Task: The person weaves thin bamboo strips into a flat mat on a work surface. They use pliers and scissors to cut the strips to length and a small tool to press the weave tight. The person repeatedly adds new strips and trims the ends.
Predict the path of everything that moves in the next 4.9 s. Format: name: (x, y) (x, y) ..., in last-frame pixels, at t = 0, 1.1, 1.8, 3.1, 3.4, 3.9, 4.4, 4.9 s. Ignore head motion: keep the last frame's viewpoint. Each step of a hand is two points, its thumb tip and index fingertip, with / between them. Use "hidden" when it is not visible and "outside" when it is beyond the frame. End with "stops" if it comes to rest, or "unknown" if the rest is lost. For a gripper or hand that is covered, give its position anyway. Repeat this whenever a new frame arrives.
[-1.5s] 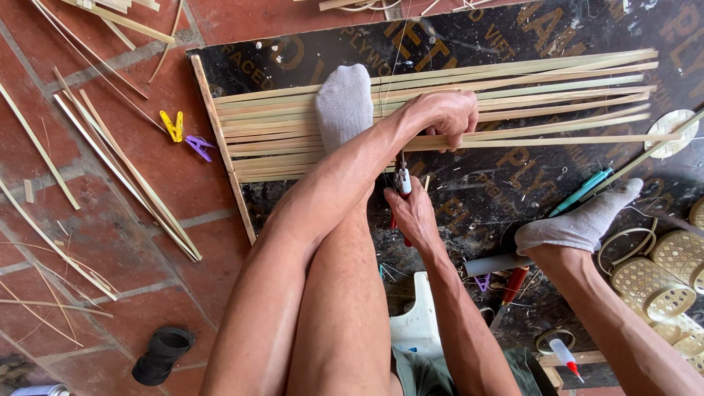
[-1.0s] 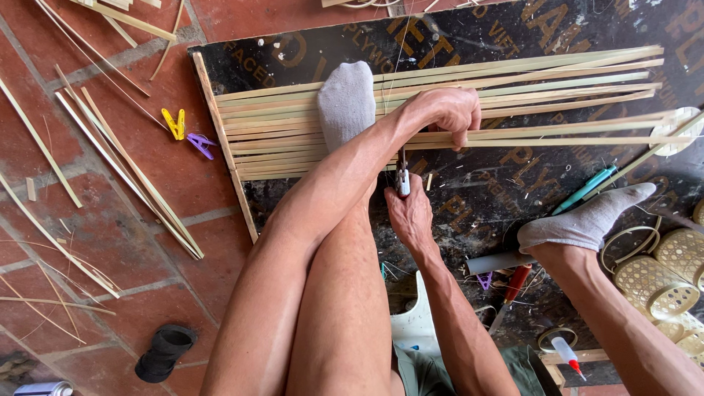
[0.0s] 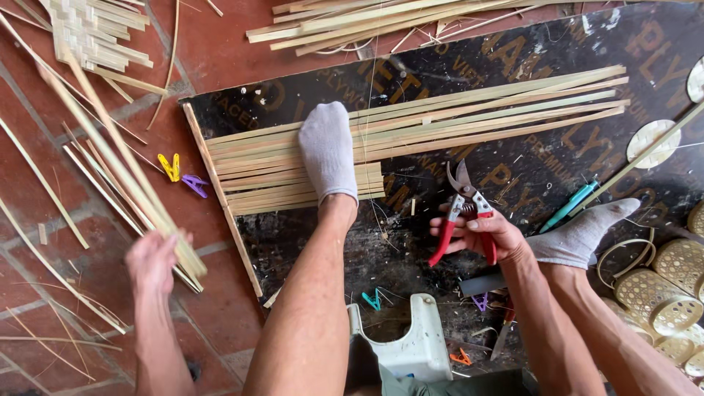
red-handled pruning shears: (466, 207) (504, 188) (423, 184) (437, 181) (434, 185) (435, 186) (433, 177) (437, 174)
bunch of bamboo strip offcuts: (127, 176) (222, 202) stops
bunch of bamboo strip offcuts: (506, 119) (561, 137) (553, 113) (571, 122) (563, 118) (570, 103) (586, 99) (594, 85)
left hand: (303, 194)/(302, 188) (428, 135)/(434, 101) (452, 145)/(451, 132) (477, 147)/(475, 136) (474, 148)/(470, 133) (480, 137)/(482, 133) (487, 140)/(493, 134) (490, 132)/(500, 124)
right hand: (476, 225)/(447, 207) (502, 210)/(484, 190) (407, 201)/(417, 198) (426, 189)/(435, 183) (425, 189)/(432, 191) (429, 199)/(443, 187) (428, 188)/(444, 182) (430, 180)/(444, 180)

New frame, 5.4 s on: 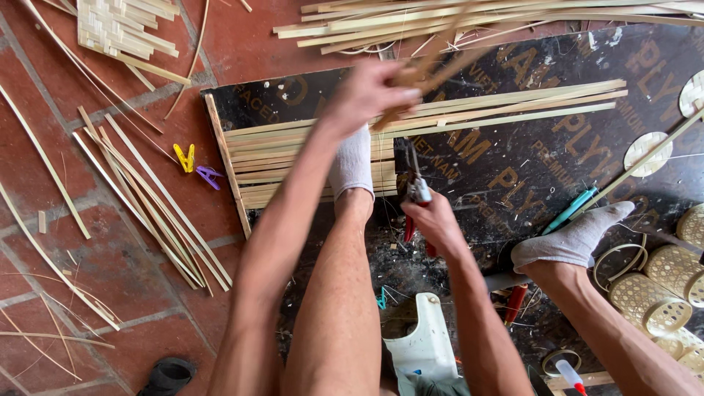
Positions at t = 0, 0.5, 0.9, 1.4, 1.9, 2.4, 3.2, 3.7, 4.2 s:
red-handled pruning shears: (419, 195) (453, 199) (460, 174) (459, 180) (422, 204) (389, 184) (390, 183) (441, 204) (463, 158)
bunch of bamboo strip offcuts: (431, 68) (140, 218) (160, 226) (160, 226) (160, 226) (160, 226) (160, 226) (160, 226) hidden
bunch of bamboo strip offcuts: (512, 110) (512, 110) (504, 123) (516, 123) (536, 123) (534, 130) (534, 123) (184, 126) (157, 224)
left hand: (410, 96)/(413, 89) (270, 204)/(267, 200) (245, 214)/(243, 210) (420, 113)/(430, 106) (453, 148)/(459, 145) (459, 147)/(460, 146) (451, 143)/(457, 143) (277, 166)/(279, 160) (186, 234)/(185, 215)
right hand: (405, 204)/(407, 204) (458, 212)/(431, 198) (465, 188)/(440, 175) (455, 197)/(439, 187) (406, 217)/(408, 212) (376, 190)/(390, 186) (381, 189)/(389, 187) (440, 215)/(424, 201) (463, 169)/(445, 161)

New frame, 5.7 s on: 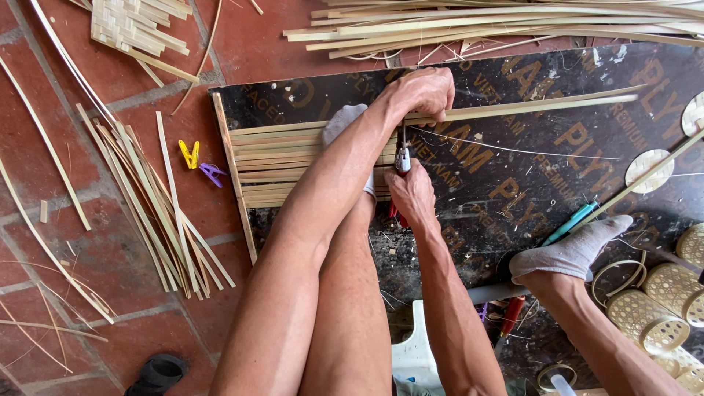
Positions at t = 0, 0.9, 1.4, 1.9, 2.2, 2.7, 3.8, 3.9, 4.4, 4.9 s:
red-handled pruning shears: (403, 163) (410, 172) (511, 209) (510, 189) (654, 171) (541, 206) (513, 215) stops
small bunch of bamboo strip offcuts: (523, 107) (539, 66) (73, 136) (138, 181) (147, 197) (147, 197) hidden hidden hidden hidden
bundle of short bamboo strips: (299, 165) (299, 165) (299, 165) (299, 165) (299, 165) (299, 165) (310, 155) (309, 156) (309, 162) (297, 158)
left hand: (443, 123)/(450, 114) (449, 104)/(458, 97) (155, 203)/(151, 195) (182, 237)/(169, 242) (162, 264)/(144, 258) (233, 266)/(196, 249) (313, 208)/(289, 189) stops
right hand: (389, 172)/(400, 174) (398, 181)/(401, 188) (506, 204)/(495, 208) (515, 188)/(506, 196) (626, 155)/(605, 157) (532, 193)/(523, 195) (392, 132)/(376, 109) (393, 130)/(378, 103) (388, 148)/(377, 134) (357, 177)/(342, 128)

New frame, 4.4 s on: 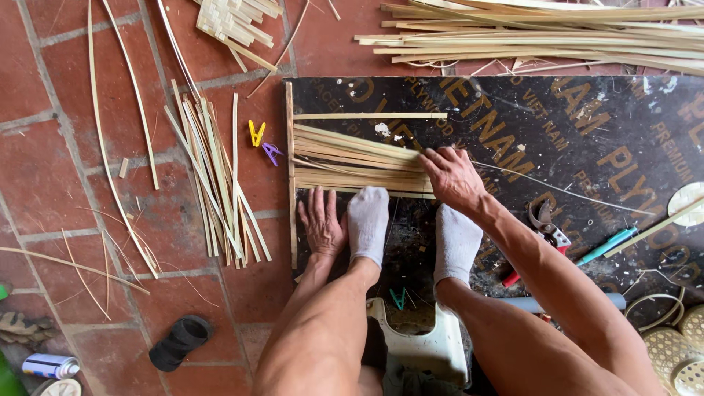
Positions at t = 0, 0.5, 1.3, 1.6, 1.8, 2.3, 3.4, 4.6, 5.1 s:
bundle of short bamboo strips: (361, 163) (348, 158) (359, 178) (423, 179) (537, 172) outside hidden (640, 190) (640, 190)
left hand: (347, 212)/(331, 190) (346, 212)/(333, 191) (346, 212)/(331, 189) (334, 217)/(323, 194) (331, 215)/(319, 196) (323, 217)/(311, 197) (340, 200)/(325, 177) (336, 202)/(318, 180) (338, 204)/(320, 182)
right hand: (428, 165)/(420, 151) (396, 188)/(389, 141) (392, 180)/(399, 179) (441, 188)/(449, 187) (539, 198)/(544, 202) (700, 230)/outside (521, 125)/(527, 120) (441, 180)/(442, 174) (561, 58)/(558, 37)

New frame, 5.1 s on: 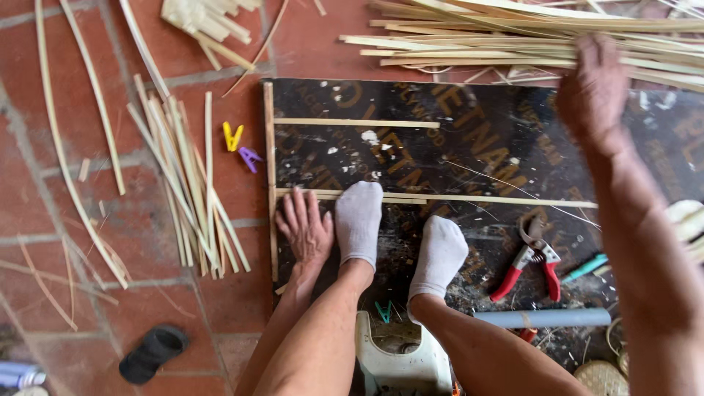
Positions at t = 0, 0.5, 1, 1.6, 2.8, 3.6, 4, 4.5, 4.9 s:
long bamboo strip: hidden (504, 58) (462, 184) (464, 184) (466, 200) (460, 197) stops
long pale bamboo strip: hidden hidden (485, 91) (485, 91) (485, 91) (485, 91) (593, 122) (444, 128) (447, 180)
right hand: (567, 74)/(565, 52) (530, 89)/(523, 77) (454, 184)/(452, 181) (437, 189)/(437, 182) (438, 202)/(439, 193) (493, 240)/(514, 220) (612, 163)/(619, 151) (544, 163)/(544, 167) (504, 182)/(511, 181)

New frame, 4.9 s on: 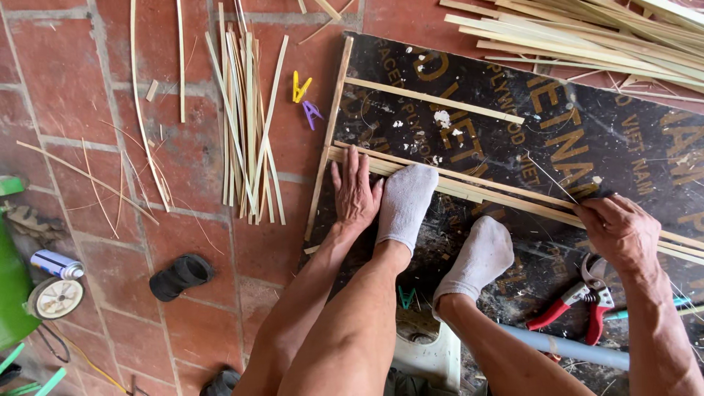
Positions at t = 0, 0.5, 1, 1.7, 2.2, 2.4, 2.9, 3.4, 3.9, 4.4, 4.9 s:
long pale bamboo strip: (523, 191) (536, 205) (534, 208) stops
long greenish bamboo strip: hidden hidden hidden hidden outside (660, 76) (527, 198) (539, 201) (536, 205) (539, 202) (532, 207)
right hand: (577, 207)/(586, 208) (516, 197)/(524, 196) (506, 198)/(514, 197) (687, 120)/outside outside (652, 112)/(641, 107) (493, 186)/(496, 182) (487, 190)/(490, 185) (481, 188)/(491, 190) (489, 183)/(494, 172) (620, 144)/(619, 128)

